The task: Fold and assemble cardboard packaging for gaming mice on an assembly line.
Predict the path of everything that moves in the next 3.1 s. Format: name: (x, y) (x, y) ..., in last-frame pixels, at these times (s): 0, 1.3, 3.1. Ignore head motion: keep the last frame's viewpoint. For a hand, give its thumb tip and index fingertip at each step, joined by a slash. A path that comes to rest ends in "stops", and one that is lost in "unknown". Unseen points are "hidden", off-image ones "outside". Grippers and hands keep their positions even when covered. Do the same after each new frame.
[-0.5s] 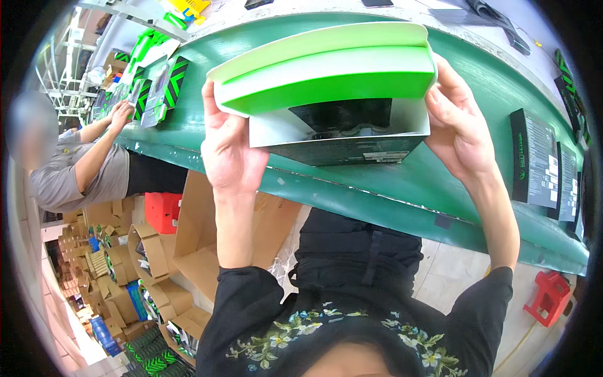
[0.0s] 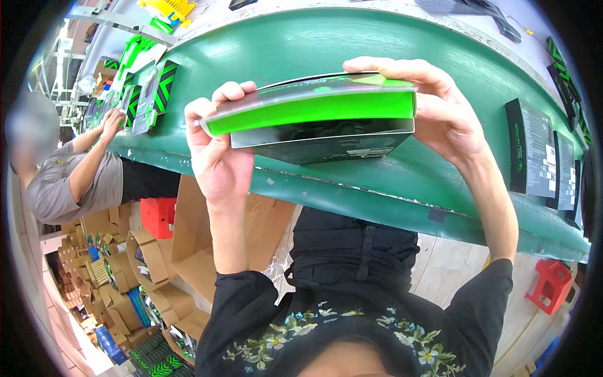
black and green gaming mouse box: (318, 118) (338, 123) (495, 125)
left hand: (220, 131)/(204, 110) (291, 158)/(287, 131) (179, 126)/(149, 111)
right hand: (415, 104)/(367, 67) (422, 144)/(399, 95) (501, 57)/(499, 37)

